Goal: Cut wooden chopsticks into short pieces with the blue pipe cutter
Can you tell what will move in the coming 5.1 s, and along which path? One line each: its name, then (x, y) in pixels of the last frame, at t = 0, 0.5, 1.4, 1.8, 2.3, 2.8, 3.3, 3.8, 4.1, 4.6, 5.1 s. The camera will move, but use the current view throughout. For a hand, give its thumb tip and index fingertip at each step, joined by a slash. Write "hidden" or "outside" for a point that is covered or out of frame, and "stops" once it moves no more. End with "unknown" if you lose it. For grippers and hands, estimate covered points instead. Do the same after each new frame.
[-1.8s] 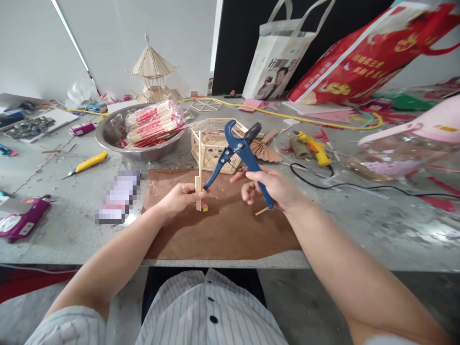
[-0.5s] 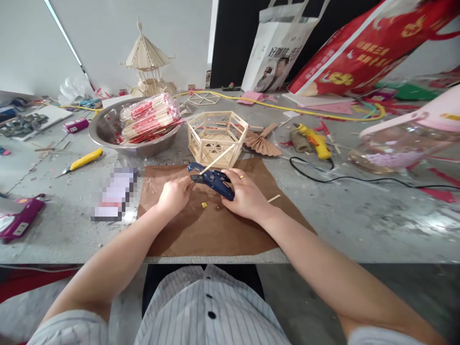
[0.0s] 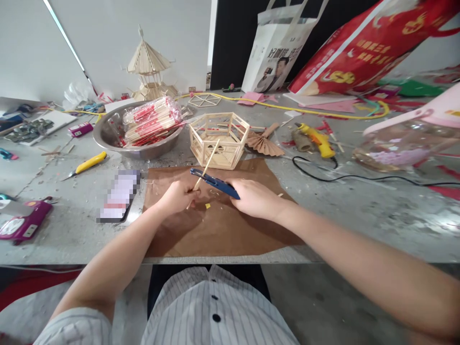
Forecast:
blue pipe cutter: (218, 184) (217, 194) (225, 194) (241, 178) (254, 180) stops
bundle of short wooden sticks: (193, 195) (191, 201) (191, 199) (185, 181) (185, 178) (186, 178) (198, 185) stops
left hand: (201, 193)/(198, 202) (202, 204)/(200, 207) (203, 199)/(201, 204) (192, 179)/(193, 181) (191, 177)/(192, 177) (193, 179)/(194, 177) (205, 188)/(208, 188) (207, 189)/(208, 190) stops
right hand: (233, 197)/(224, 188) (219, 207)/(226, 205) (226, 206)/(227, 203) (247, 192)/(246, 165) (226, 175)/(219, 169) (203, 169)/(200, 168) (201, 183)/(200, 180) stops

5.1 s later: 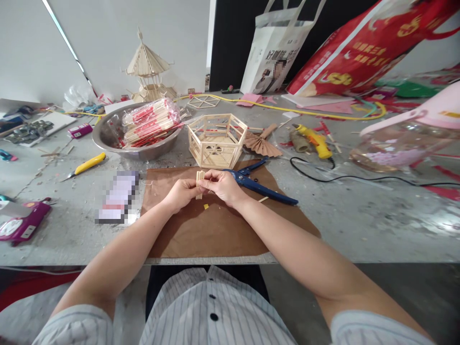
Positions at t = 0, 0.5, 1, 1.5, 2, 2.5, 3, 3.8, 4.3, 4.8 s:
bundle of short wooden sticks: (200, 185) (201, 192) (201, 191) (192, 185) (179, 169) (167, 165) (167, 149) (158, 144) (176, 169) (162, 160)
hexagonal wooden stick frame: (217, 141) (217, 141) (217, 141) (217, 141) (214, 143) (213, 144) (214, 143) (215, 143) (212, 144) (197, 151)
left hand: (207, 188)/(208, 191) (210, 195)/(211, 195) (209, 193)/(210, 194) (200, 185)/(199, 187) (182, 174)/(182, 178) (173, 161)/(173, 163) (171, 148)/(171, 149) (164, 142)/(164, 144) (181, 169)/(181, 172) (167, 164)/(168, 169)
right hand: (198, 182)/(200, 182) (198, 185)/(198, 185) (198, 185)/(198, 186) (237, 151)/(241, 143) (224, 163)/(227, 151) (219, 167)/(221, 155) (220, 166)/(223, 156) (217, 168)/(221, 159) (224, 158)/(228, 154) (205, 174)/(204, 167)

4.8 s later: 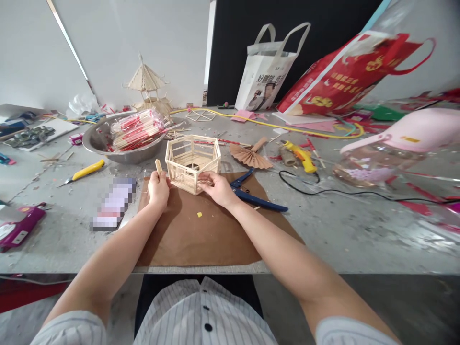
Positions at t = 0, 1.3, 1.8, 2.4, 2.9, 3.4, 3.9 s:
blue pipe cutter: (246, 192) (246, 192) (239, 191) (253, 178) stops
bundle of short wooden sticks: (160, 170) (167, 171) (181, 186) stops
partial wooden chopstick: (257, 208) (257, 208) (257, 208) (257, 208) (252, 209) (239, 201) (219, 185)
left hand: (164, 173)/(165, 177) (171, 176)/(171, 181) (178, 189)/(178, 188) stops
right hand: (200, 184)/(199, 177) (219, 172)/(215, 170) (252, 200)/(245, 195) (259, 188)/(257, 180) (263, 199)/(259, 199) (246, 200)/(245, 203) (227, 186)/(226, 187)

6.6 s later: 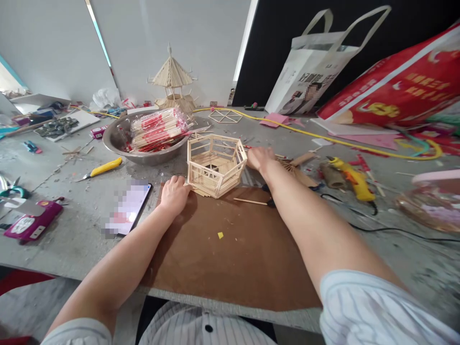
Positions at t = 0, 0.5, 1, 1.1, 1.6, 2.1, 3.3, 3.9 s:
red and clear chopstick wrapper: (247, 146) (278, 147) (235, 206) (222, 216) (238, 203) (244, 214) (199, 163) outside
wooden chopstick: hidden hidden hidden hidden hidden (260, 206) (308, 205) (273, 214)
wooden chopstick: hidden hidden hidden hidden hidden (265, 210) (313, 210) (277, 217)
left hand: (188, 191)/(188, 192) (194, 198)/(200, 194) (188, 190)/(190, 186) (186, 186)/(189, 183) (218, 211)/(213, 203) (226, 216)/(216, 220) (182, 175)/(183, 190) (247, 239)/(236, 223)
right hand: (244, 157)/(246, 160) (294, 167)/(291, 172) (261, 217)/(253, 214) (256, 220)/(248, 217) (263, 213)/(268, 208) (282, 204)/(271, 202) (345, 180)/(333, 189) (283, 201)/(271, 201)

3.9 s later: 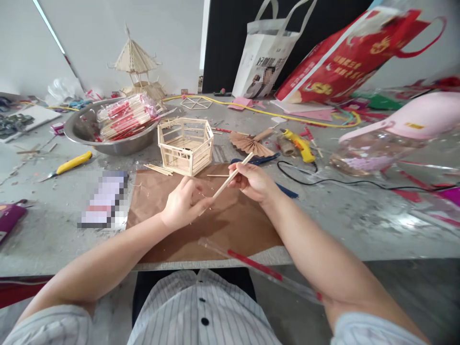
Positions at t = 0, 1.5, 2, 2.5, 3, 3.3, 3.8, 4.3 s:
blue pipe cutter: (264, 171) (264, 171) (264, 171) (260, 164) (256, 162) (249, 157) (252, 164) (238, 172)
red and clear chopstick wrapper: (257, 267) (280, 281) hidden hidden hidden hidden hidden hidden
wooden chopstick: (231, 177) (211, 169) (208, 168) (205, 166) (200, 159) (209, 163) (231, 177) (204, 162)
wooden chopstick: (233, 178) (220, 179) (222, 164) stops
left hand: (211, 201)/(204, 192) (199, 187)/(203, 193) (195, 183)/(198, 184) (192, 185)/(188, 192) (191, 183)/(187, 171) (201, 188)/(202, 192) (206, 191)/(207, 199) (191, 180)/(187, 187)
right hand: (238, 165)/(231, 169) (222, 174)/(221, 179) (235, 174)/(233, 173) (262, 176)/(262, 166) unknown

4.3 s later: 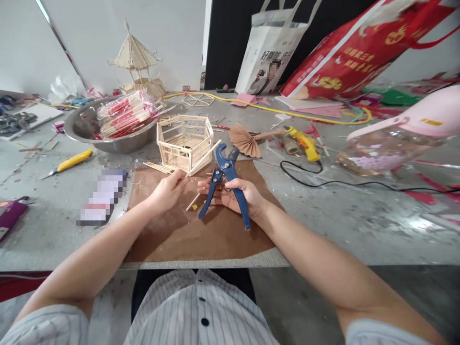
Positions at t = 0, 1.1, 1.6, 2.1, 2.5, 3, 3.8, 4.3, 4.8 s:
blue pipe cutter: (227, 172) (248, 157) (221, 179) (220, 180) (220, 180) (220, 180) (220, 180) (220, 180) (231, 186)
wooden chopstick: (201, 160) (193, 170) (198, 180) (199, 181) (200, 181) (200, 181) (200, 182) stops
left hand: (188, 179)/(184, 186) (184, 181)/(184, 185) (183, 189)/(182, 197) (186, 191)/(185, 200) (187, 191)/(186, 201) (187, 192)/(186, 201) (188, 190)/(187, 201) (189, 191)/(188, 201) (195, 195)/(195, 204)
right hand: (227, 186)/(209, 181) (240, 176)/(241, 163) (224, 191)/(220, 172) (223, 194)/(220, 174) (223, 193)/(220, 174) (224, 193)/(220, 175) (223, 193)/(220, 175) (223, 194)/(219, 175) (238, 199)/(233, 198)

